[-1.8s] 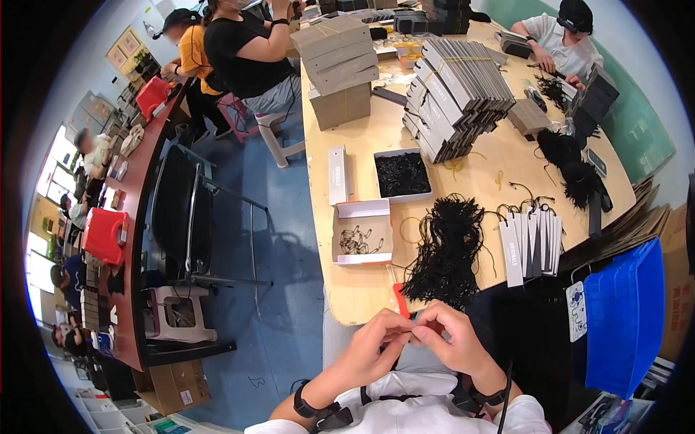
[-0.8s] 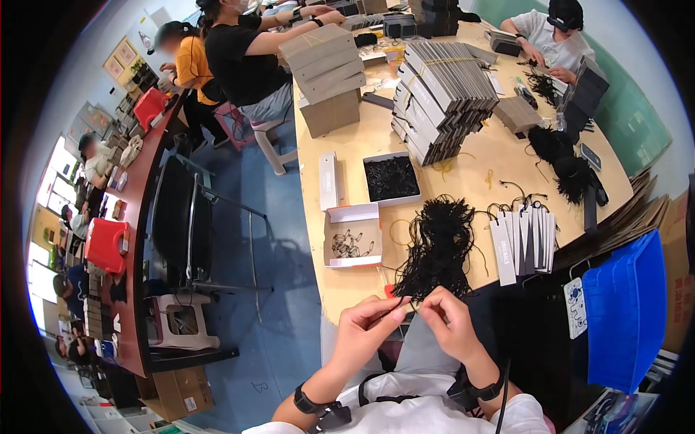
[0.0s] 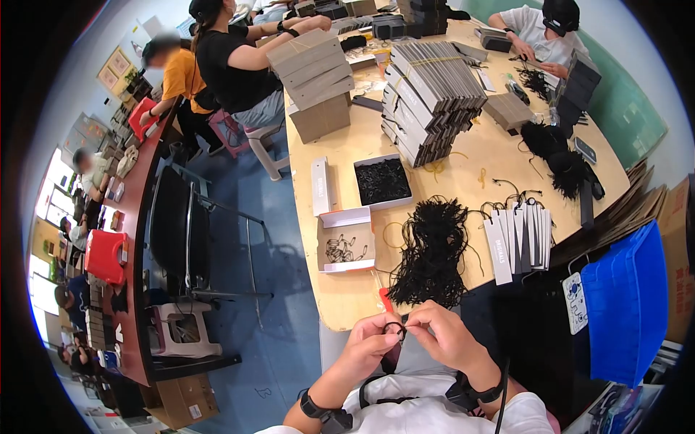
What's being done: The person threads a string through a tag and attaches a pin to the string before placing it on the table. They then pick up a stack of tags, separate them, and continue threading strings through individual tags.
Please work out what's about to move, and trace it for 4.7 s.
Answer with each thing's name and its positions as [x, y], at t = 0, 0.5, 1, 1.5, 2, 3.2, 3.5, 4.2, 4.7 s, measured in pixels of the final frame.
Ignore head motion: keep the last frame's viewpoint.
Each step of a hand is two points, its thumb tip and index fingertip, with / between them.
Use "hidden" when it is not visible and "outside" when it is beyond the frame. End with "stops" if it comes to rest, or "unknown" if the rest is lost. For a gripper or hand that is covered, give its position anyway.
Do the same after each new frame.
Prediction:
hang tag with black string: [400, 327] [397, 326] [399, 321] [399, 311] [404, 319] [401, 321] [400, 322] [407, 323] [406, 320]
left hand: [392, 338]/[397, 332] [393, 336]/[395, 324] [402, 326]/[400, 321] [396, 314]/[392, 306] [397, 321]/[398, 313] [396, 327]/[399, 323] stops
right hand: [408, 331]/[412, 321] [405, 334]/[401, 323] [407, 327]/[407, 316] [409, 314]/[409, 310] [411, 315]/[410, 314] [412, 322]/[405, 309] [415, 326]/[411, 321] [418, 327]/[422, 320] [410, 332]/[411, 323]

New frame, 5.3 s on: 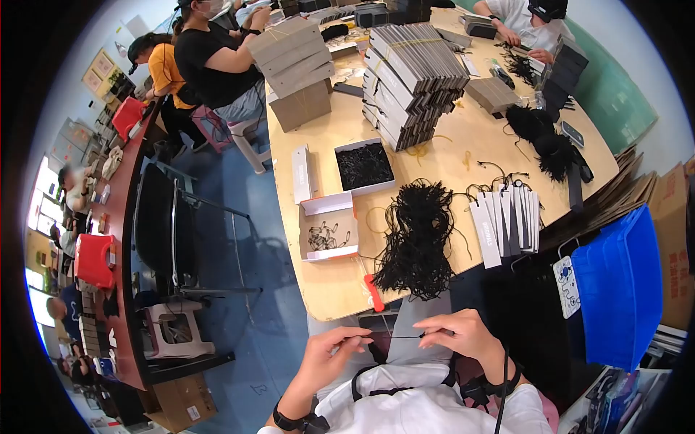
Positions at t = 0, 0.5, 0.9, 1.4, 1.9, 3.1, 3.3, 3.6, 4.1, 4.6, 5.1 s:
hang tag with black string: [424, 334] [422, 343] [420, 351] [428, 358] [439, 342] [410, 333] [421, 334] [419, 348] [402, 353] [410, 362] [460, 275]
left hand: [360, 338]/[365, 334] [352, 337]/[353, 341] [345, 344]/[354, 348] [346, 343]/[352, 349] [369, 335]/[373, 341] [390, 340]/[386, 338] [388, 344]/[384, 342] [378, 355]/[372, 352] [397, 362]/[395, 356] [411, 371]/[408, 357] [385, 273]/[377, 255]
right hand: [424, 340]/[418, 325] [424, 347]/[425, 344] [422, 353]/[422, 350] [429, 361]/[427, 357] [442, 344]/[440, 344] [407, 333]/[406, 334] [419, 335]/[417, 336] [428, 352]/[426, 346] [405, 355]/[408, 349] [392, 367]/[388, 339] [459, 288]/[458, 272]

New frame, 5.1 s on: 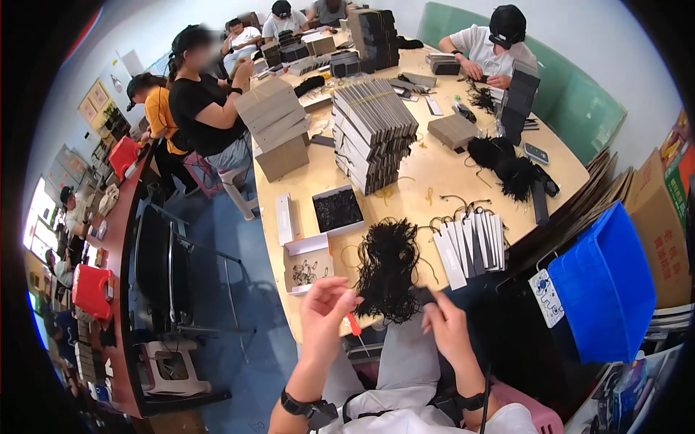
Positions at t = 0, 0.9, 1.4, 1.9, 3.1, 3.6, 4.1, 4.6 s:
stack of light grey tags: [285, 218] [285, 218] [285, 218] [282, 209] [339, 365] [351, 371] [362, 361] [360, 354]
stack of black tags: [541, 205] [541, 205] [541, 205] [540, 194] [396, 360] [394, 356] [391, 339] [410, 350]
left hand: [351, 295]/[345, 281] [315, 265]/[310, 263] [286, 217]/[269, 208] [291, 221]/[274, 223] [346, 376]/[327, 371] [356, 382]/[339, 377] [365, 373]/[346, 370] [364, 367]/[348, 365]
right hand: [424, 308]/[424, 294] [358, 271]/[360, 265] [546, 199]/[559, 198] [537, 203]/[548, 207] [390, 375]/[402, 362] [387, 368]/[401, 355] [380, 350]/[388, 340] [401, 362]/[407, 352]

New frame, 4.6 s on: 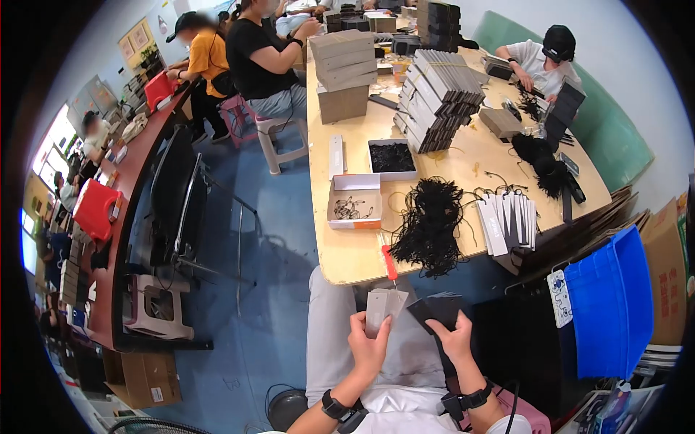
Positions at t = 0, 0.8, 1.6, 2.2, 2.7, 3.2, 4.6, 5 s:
stack of light grey tags: [383, 308] [385, 315] [383, 318] [367, 320] [380, 324] [386, 314] [387, 319] [364, 310]
stack of black tags: [437, 311] [432, 286] [426, 317] [422, 310] [417, 303] [432, 317] [423, 319] [413, 313]
left hand: [389, 320]/[371, 316] [390, 326]/[381, 323] [391, 326]/[380, 324] [377, 327]/[370, 320] [386, 330]/[381, 323] [392, 320]/[387, 320] [396, 323]/[392, 321] [376, 315]/[375, 309]
right hand: [428, 320]/[435, 312] [423, 290]/[433, 286] [422, 326]/[431, 314] [418, 314]/[427, 307] [414, 306]/[423, 300] [427, 316]/[434, 310] [418, 323]/[428, 317] [412, 315]/[421, 311]

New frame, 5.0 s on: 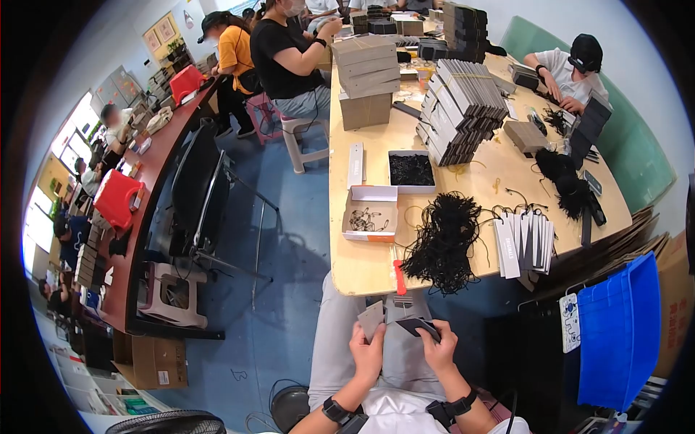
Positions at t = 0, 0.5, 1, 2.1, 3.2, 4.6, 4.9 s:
stack of light grey tags: [371, 320] [384, 337] [391, 325] [379, 317] hidden hidden hidden
stack of black tags: [419, 328] [421, 326] [440, 322] [419, 331] [412, 320] [604, 231] [589, 218]
stack of light grey tags: [356, 164] [356, 164] [356, 164] [356, 164] [360, 154] [380, 321] [383, 327]
left hand: [383, 326]/[382, 320] [390, 341]/[386, 336] [398, 329]/[394, 327] [383, 319]/[377, 314] [362, 169]/[342, 167] [383, 333]/[375, 328] [387, 337]/[378, 330]
right hand: [418, 330]/[427, 326] [417, 327]/[428, 323] [432, 323]/[438, 321] [412, 335]/[418, 330] [415, 324]/[411, 313] [599, 230]/[605, 237] [584, 223]/[594, 235]

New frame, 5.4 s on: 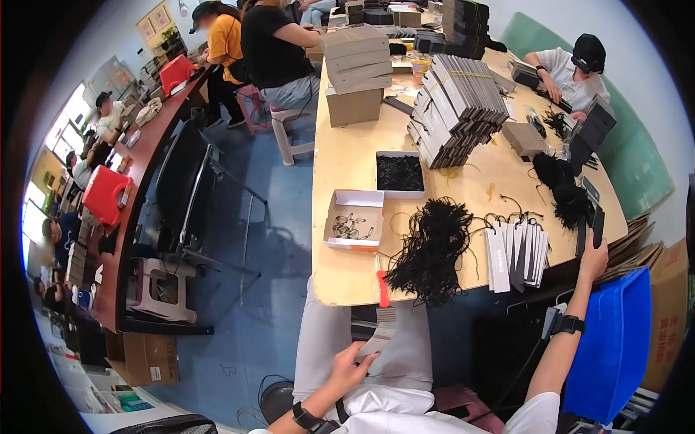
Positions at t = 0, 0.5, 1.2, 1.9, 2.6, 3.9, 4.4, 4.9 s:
stack of black tags: [598, 227] [479, 323] [418, 339] [423, 343] [411, 335] [417, 326] [406, 340] [408, 331]
stack of light grey tags: [372, 346] [375, 341] [349, 330] [354, 328] [356, 328] [369, 345] [371, 339] [368, 348]
left hand: [375, 355]/[371, 344] [376, 349]/[371, 342] [358, 336]/[354, 332] [363, 335]/[359, 332] [360, 331]/[353, 328] [377, 351]/[372, 347] [374, 343]/[372, 338] [375, 353]/[374, 346]
right hand: [592, 230]/[600, 238] [457, 339]/[473, 316] [415, 350]/[427, 341] [412, 352]/[423, 345] [407, 341]/[417, 339] [406, 323]/[413, 321] [400, 349]/[415, 338] [397, 331]/[410, 329]

